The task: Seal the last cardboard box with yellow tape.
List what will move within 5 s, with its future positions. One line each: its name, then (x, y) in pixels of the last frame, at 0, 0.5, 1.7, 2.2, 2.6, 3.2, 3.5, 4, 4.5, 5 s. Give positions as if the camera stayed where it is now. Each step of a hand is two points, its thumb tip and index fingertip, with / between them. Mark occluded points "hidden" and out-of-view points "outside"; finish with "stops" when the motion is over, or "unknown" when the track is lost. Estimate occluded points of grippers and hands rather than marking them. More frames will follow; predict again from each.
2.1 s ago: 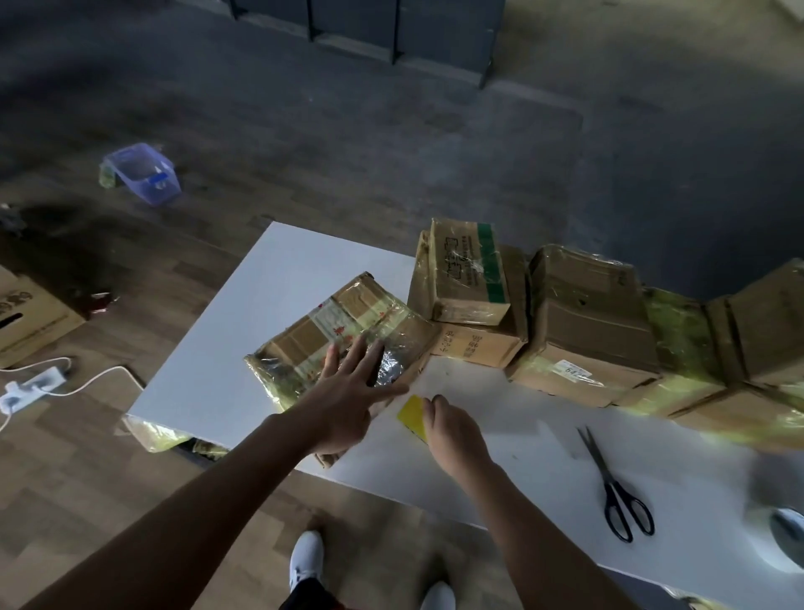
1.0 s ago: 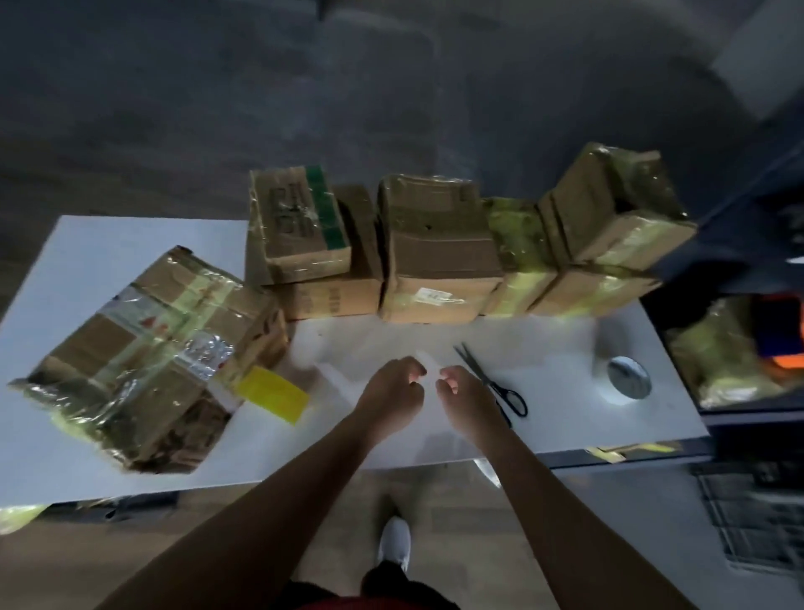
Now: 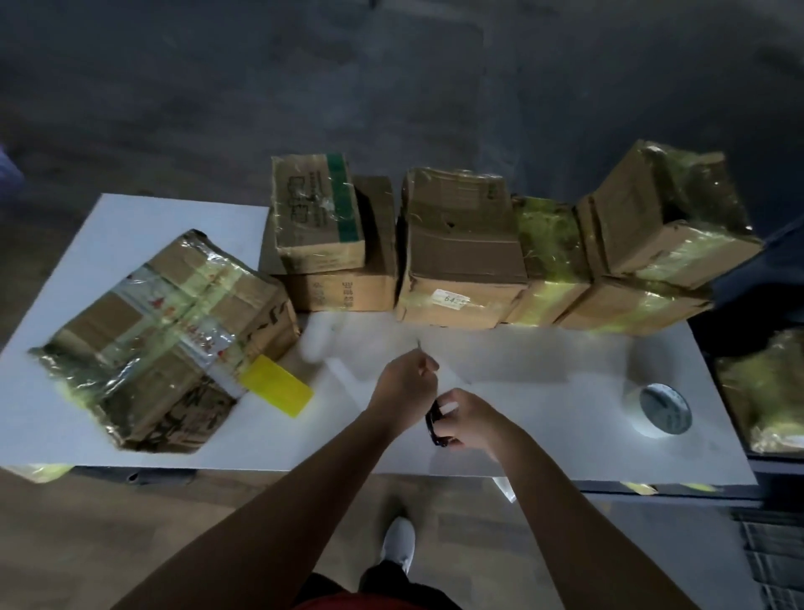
taped cardboard box with black characters: (170, 342) (167, 331) (157, 304) stops
yellow tape roll: (276, 386) (276, 386) (232, 385) (224, 405) (220, 409) (212, 412) (208, 412) (227, 422) (329, 413) (335, 390)
black-handled scissors: (433, 413) (293, 354) (256, 360) (253, 357) (232, 353) (220, 354) (220, 355) (257, 358) (378, 375) (356, 368)
left hand: (422, 368)/(438, 368) (229, 377)/(226, 342) (227, 387)/(172, 364) (216, 413)/(158, 353) (211, 416)/(156, 350) (205, 420)/(157, 351) (203, 418)/(155, 347) (221, 421)/(194, 375) (302, 410)/(313, 393) (301, 399)/(296, 397)
right hand: (433, 430)/(432, 411) (289, 391)/(290, 363) (296, 370)/(264, 365) (269, 381)/(264, 361) (249, 370)/(249, 353) (239, 372)/(241, 356) (246, 374)/(249, 354) (275, 381)/(281, 359) (387, 394)/(400, 378) (380, 381)/(383, 377)

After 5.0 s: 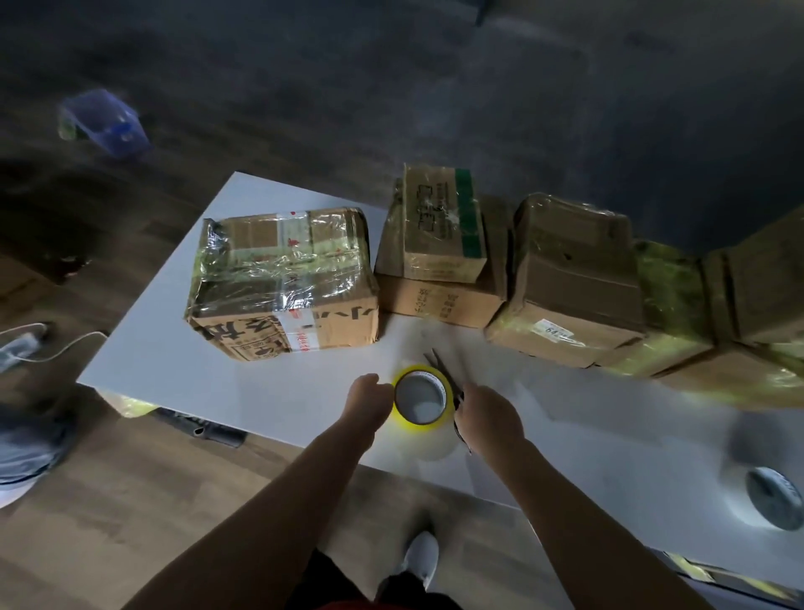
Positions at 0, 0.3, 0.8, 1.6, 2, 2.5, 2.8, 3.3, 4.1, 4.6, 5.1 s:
taped cardboard box with black characters: (286, 282) (286, 282) (283, 273) (274, 273) stops
yellow tape roll: (422, 397) (393, 400) stops
black-handled scissors: (450, 381) (450, 419) stops
left hand: (388, 399)/(379, 396) (334, 331)/(347, 323) (300, 295)/(305, 288) (256, 296)/(271, 292) (248, 305)/(266, 311) (261, 300)/(276, 303) (266, 300)/(280, 300) (260, 302)/(272, 312) (288, 304)/(279, 302) (271, 300)/(282, 299) (301, 313)/(275, 306)
right hand: (466, 398)/(467, 395) (403, 331)/(406, 322) (368, 312)/(375, 289) (291, 300)/(290, 286) (291, 310)/(286, 306) (290, 306)/(295, 301) (286, 302)/(309, 312) (287, 317)/(298, 321) (310, 342)/(322, 333) (297, 331)/(300, 312) (319, 331)/(320, 332)

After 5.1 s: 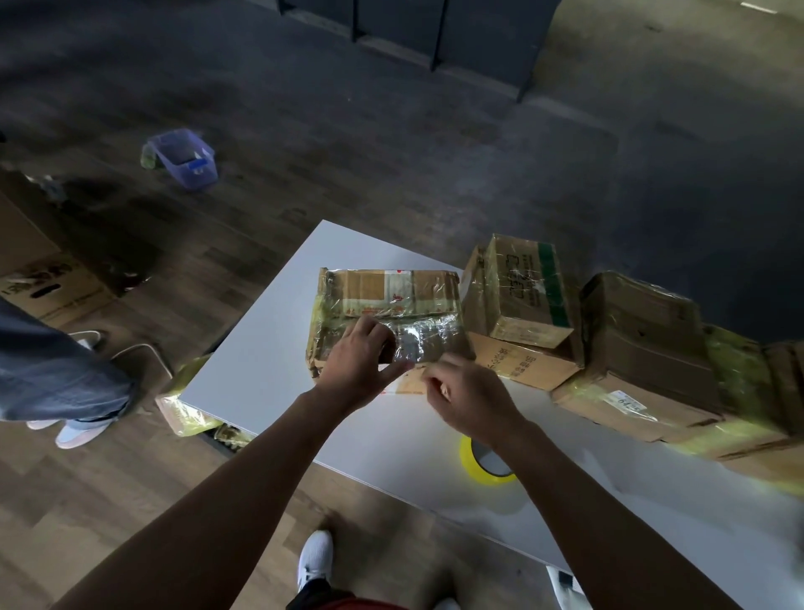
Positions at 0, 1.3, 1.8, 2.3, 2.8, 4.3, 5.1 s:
taped cardboard box with black characters: (388, 326) (388, 320) (388, 370) (381, 374) (379, 370) (369, 346) (356, 329)
left hand: (411, 362)/(387, 352) (399, 352)/(398, 326) (379, 324)/(348, 326) (350, 338)/(325, 339) (375, 336)/(332, 333) (342, 303)/(348, 330) (314, 286)/(308, 313)
right hand: (429, 381)/(426, 381) (424, 359)/(427, 342) (394, 316)/(419, 286) (405, 347)/(446, 317) (399, 341)/(448, 330) (358, 311)/(435, 285) (395, 304)/(391, 345)

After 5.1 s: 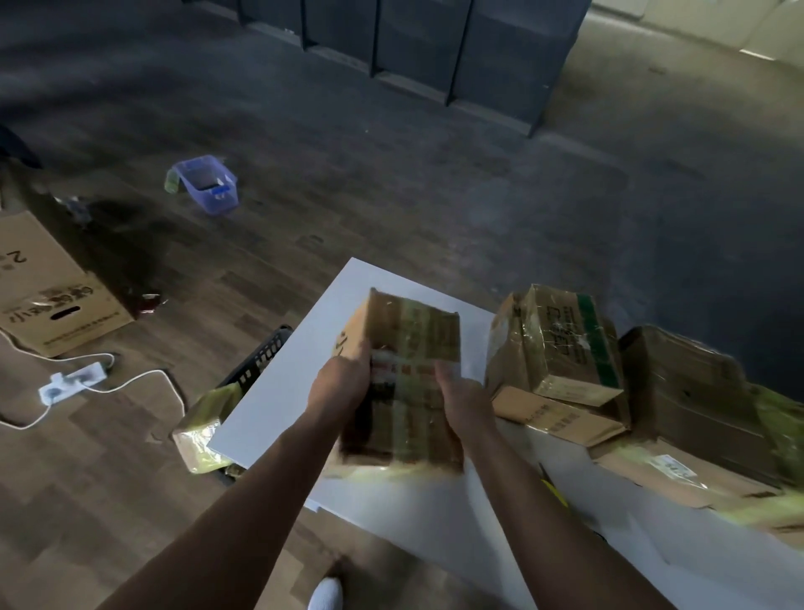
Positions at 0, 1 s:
taped cardboard box with black characters: (400, 384) (411, 366)
left hand: (360, 339)/(349, 363) (374, 342)/(379, 368)
right hand: (441, 360)/(435, 401) (451, 370)/(453, 397)

